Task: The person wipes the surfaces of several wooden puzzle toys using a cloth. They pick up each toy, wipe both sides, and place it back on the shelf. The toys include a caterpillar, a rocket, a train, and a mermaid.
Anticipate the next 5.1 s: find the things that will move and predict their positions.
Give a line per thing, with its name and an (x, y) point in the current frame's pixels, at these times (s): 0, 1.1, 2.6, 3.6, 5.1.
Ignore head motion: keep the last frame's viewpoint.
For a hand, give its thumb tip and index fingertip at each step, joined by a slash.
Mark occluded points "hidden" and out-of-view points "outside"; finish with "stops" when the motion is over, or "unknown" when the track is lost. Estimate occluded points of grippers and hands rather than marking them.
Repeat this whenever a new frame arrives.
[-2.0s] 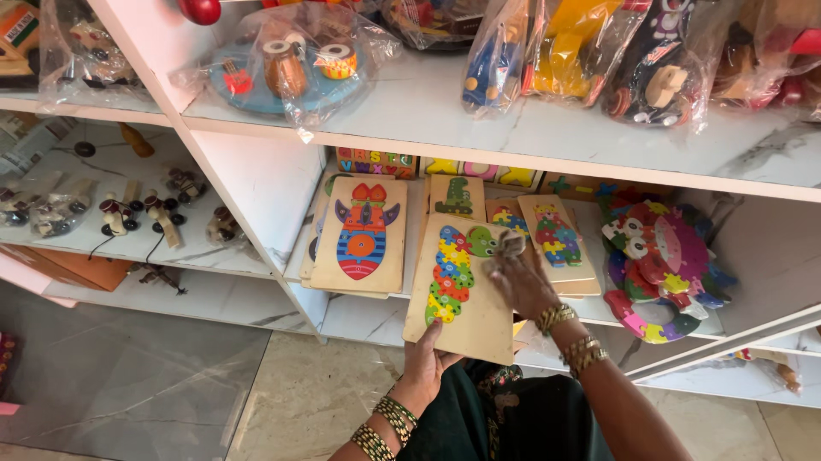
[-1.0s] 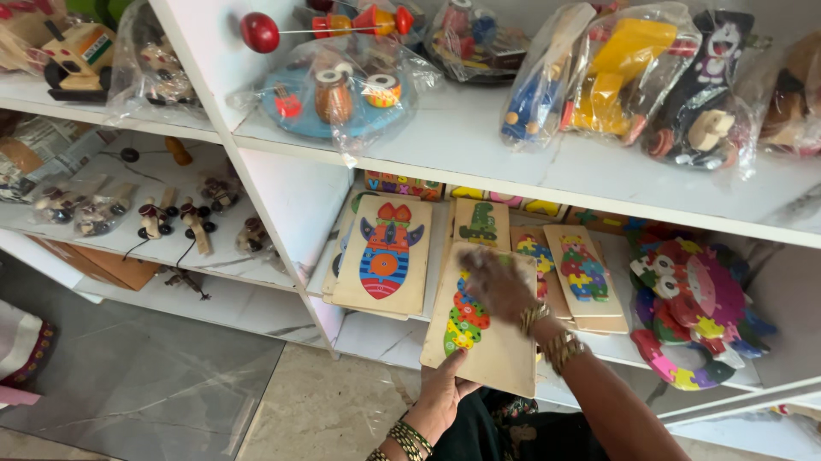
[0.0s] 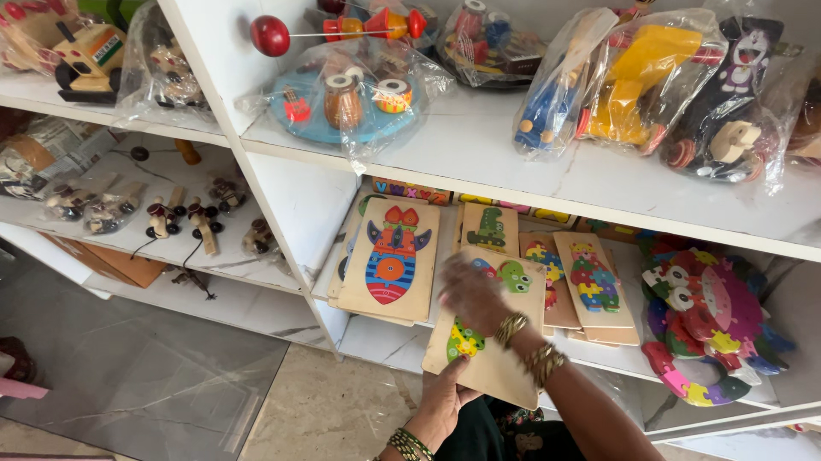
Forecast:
grey wiping cloth: (455, 270) (501, 311) (563, 327) (493, 313) (525, 334)
caterpillar wooden puzzle board: (489, 325) (493, 320) (509, 315) (507, 304) (388, 257)
left hand: (465, 356)/(461, 349) (466, 346)/(467, 341) (439, 333)/(471, 330) (436, 331)/(459, 328) (374, 302)/(395, 279)
right hand: (438, 301)/(440, 273) (519, 328)/(522, 317) (555, 335)/(569, 307) (493, 350)/(494, 301) (540, 331)/(528, 312)

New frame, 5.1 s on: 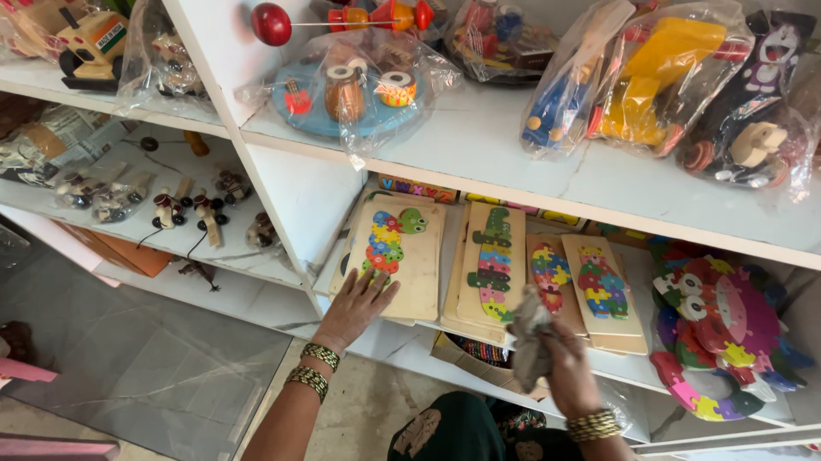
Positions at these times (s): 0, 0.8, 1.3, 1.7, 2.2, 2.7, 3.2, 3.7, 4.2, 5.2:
grey wiping cloth: (530, 338) (398, 304) (402, 304) (522, 323) (509, 371) (526, 356) (481, 349) (471, 346) (433, 343) (472, 270)
crocodile wooden puzzle board: (494, 265) (494, 265) (494, 265) (494, 265) (523, 258) (531, 287) (490, 336) (473, 327) (464, 321) (448, 322)
left hand: (377, 299)/(399, 277) (333, 282)/(322, 297) (370, 267)/(319, 267) (478, 305)/(452, 280) (474, 290)/(462, 288) (460, 324)/(464, 320) (430, 330)/(438, 333) (426, 319)/(438, 325) (418, 323)/(433, 327) (419, 325)/(440, 332)
right hand: (545, 335)/(534, 316) (416, 286)/(407, 268) (427, 281)/(416, 266) (547, 290)/(548, 274) (488, 321)/(495, 289) (530, 316)/(510, 309) (491, 296)/(489, 272) (490, 326)/(487, 315) (459, 384)/(436, 358) (479, 283)/(482, 256)

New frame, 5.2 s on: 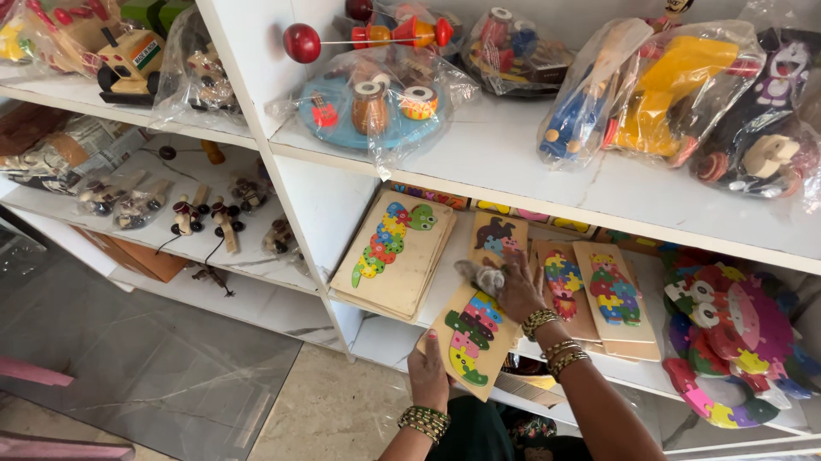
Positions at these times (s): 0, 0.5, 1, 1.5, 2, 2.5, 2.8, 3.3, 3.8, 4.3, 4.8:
grey wiping cloth: (482, 277) (442, 337) (430, 315) (488, 246) (442, 316) (454, 291) (455, 285) (453, 320) (511, 258) (457, 370) (500, 301)
crocodile wooden puzzle board: (475, 327) (486, 313) (485, 309) (479, 328) (483, 321) (481, 323) (479, 326) (483, 324) (479, 323) (485, 317) (505, 300)
left hand: (431, 330)/(451, 338) (425, 331)/(448, 333) (424, 334)/(441, 332) (431, 338)/(448, 340) (428, 338)/(444, 341) (428, 338)/(446, 342) (425, 339)/(444, 346) (423, 341)/(445, 349) (428, 337)/(443, 342) (425, 325)/(443, 327) (491, 350)/(474, 313)
right hand: (489, 289)/(492, 262) (435, 340)/(422, 309) (441, 358)/(427, 315) (478, 254)/(485, 233) (466, 353)/(445, 313) (445, 309)/(436, 281) (458, 314)/(441, 286) (461, 366)/(453, 319) (499, 274)/(512, 248) (461, 411)/(453, 371) (529, 310)/(506, 299)

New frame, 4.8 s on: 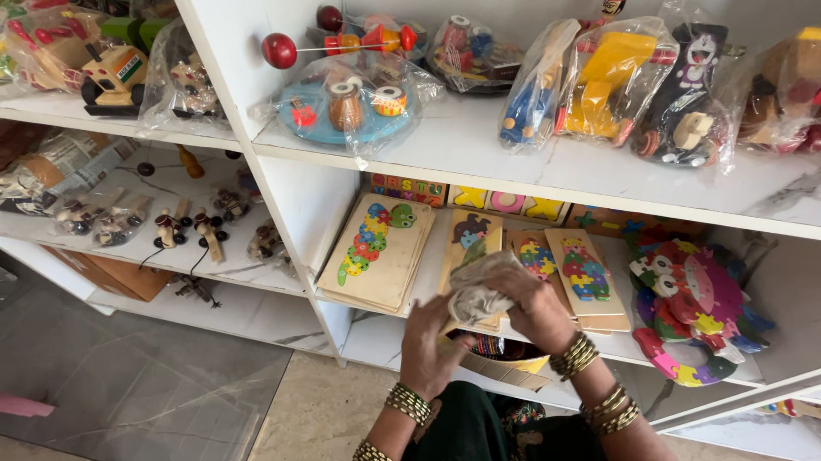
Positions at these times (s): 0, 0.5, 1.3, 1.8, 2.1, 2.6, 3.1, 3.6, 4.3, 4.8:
grey wiping cloth: (478, 289) (412, 321) (450, 311) (468, 306) (472, 307) (490, 295) (485, 298) (491, 282) (471, 264) (493, 251)
crocodile wooden puzzle board: (481, 284) (449, 270) (493, 284) (381, 245) (366, 243) stops
yellow-headed dinosaur wooden puzzle board: (471, 238) (471, 238) (471, 238) (471, 238) (471, 238) (471, 238) (471, 238) (468, 283) (475, 303) (459, 310)
left hand: (473, 334)/(454, 300) (409, 317)/(417, 298) (458, 337)/(470, 308) (355, 292)/(382, 270) (333, 278)/(354, 254) (419, 308)/(420, 275) (456, 303)/(439, 285) (428, 302)/(442, 299) (398, 307)/(429, 296) (383, 308)/(418, 300)
right hand: (507, 296)/(484, 286) (428, 350)/(422, 306) (515, 267)/(502, 259) (491, 323)/(475, 292) (497, 326)/(478, 297) (499, 321)/(495, 292) (500, 313)/(496, 290) (504, 302)/(490, 270) (469, 293)/(460, 281) (487, 271)/(478, 250)

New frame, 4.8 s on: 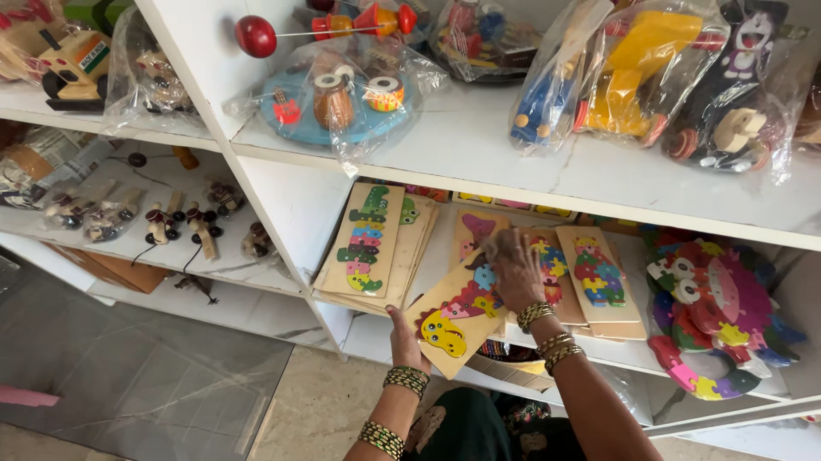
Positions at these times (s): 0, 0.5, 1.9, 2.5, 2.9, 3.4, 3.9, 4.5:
grey wiping cloth: (500, 246) (457, 283) (465, 245) (433, 324) (480, 257) (455, 268) (402, 303) (451, 261)
yellow-headed dinosaur wooden puzzle board: (463, 309) (448, 306) (448, 311) (453, 302) (446, 307) (445, 309) (452, 304) (447, 312)
left hand: (384, 305)/(421, 296) (375, 314)/(401, 304) (393, 314)/(406, 314) stops
right hand: (493, 266)/(484, 244) (451, 316)/(444, 277) (446, 264)/(453, 239) (438, 380)/(428, 323) (465, 283)/(476, 250) (446, 298)/(444, 268) (410, 326)/(389, 308) (442, 274)/(450, 238)

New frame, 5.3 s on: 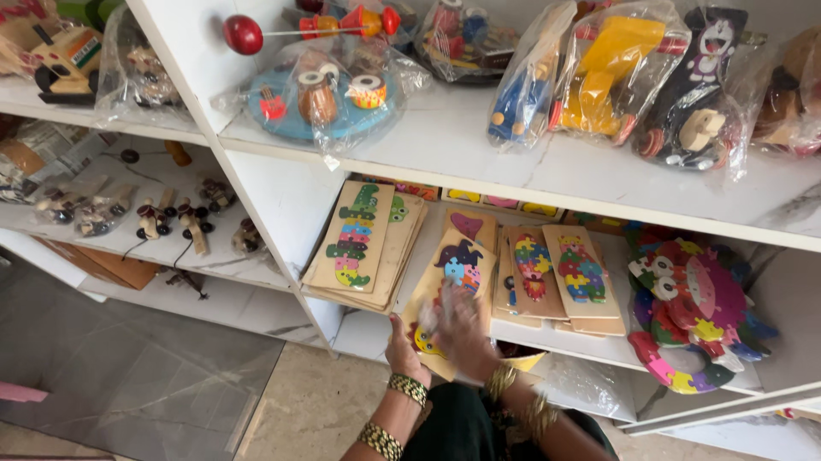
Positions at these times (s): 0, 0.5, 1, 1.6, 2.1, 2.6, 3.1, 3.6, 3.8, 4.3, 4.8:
grey wiping cloth: (436, 310) (463, 239) (466, 214) (499, 236) (432, 279) (477, 283) (480, 289) (485, 299) (496, 305) (470, 305) (415, 285)
yellow-headed dinosaur wooden puzzle board: (448, 302) (458, 292) (471, 292) (460, 301) (401, 279) (382, 267) (376, 264) stops
fish wooden puzzle board: (468, 228) (468, 228) (468, 228) (468, 228) (468, 228) (468, 228) (468, 228) (468, 228) (468, 228) (446, 268) (450, 267)
left hand: (389, 313)/(414, 310) (391, 312)/(409, 306) (400, 306)/(418, 305) (395, 304)/(414, 307) (346, 307)/(367, 306) (337, 304)/(319, 307) (364, 295)/(317, 301) (453, 310)/(430, 297) (441, 307)/(425, 291) (413, 294)/(422, 289) (428, 305)/(437, 297)
right hand: (427, 336)/(433, 292) (476, 253)/(471, 216) (476, 220)/(463, 186) (472, 268)/(489, 226) (449, 311)/(432, 281) (482, 308)/(472, 280) (481, 314)/(480, 287) (490, 317)/(488, 296) (502, 313)/(497, 295) (483, 312)/(474, 297) (419, 334)/(415, 286)

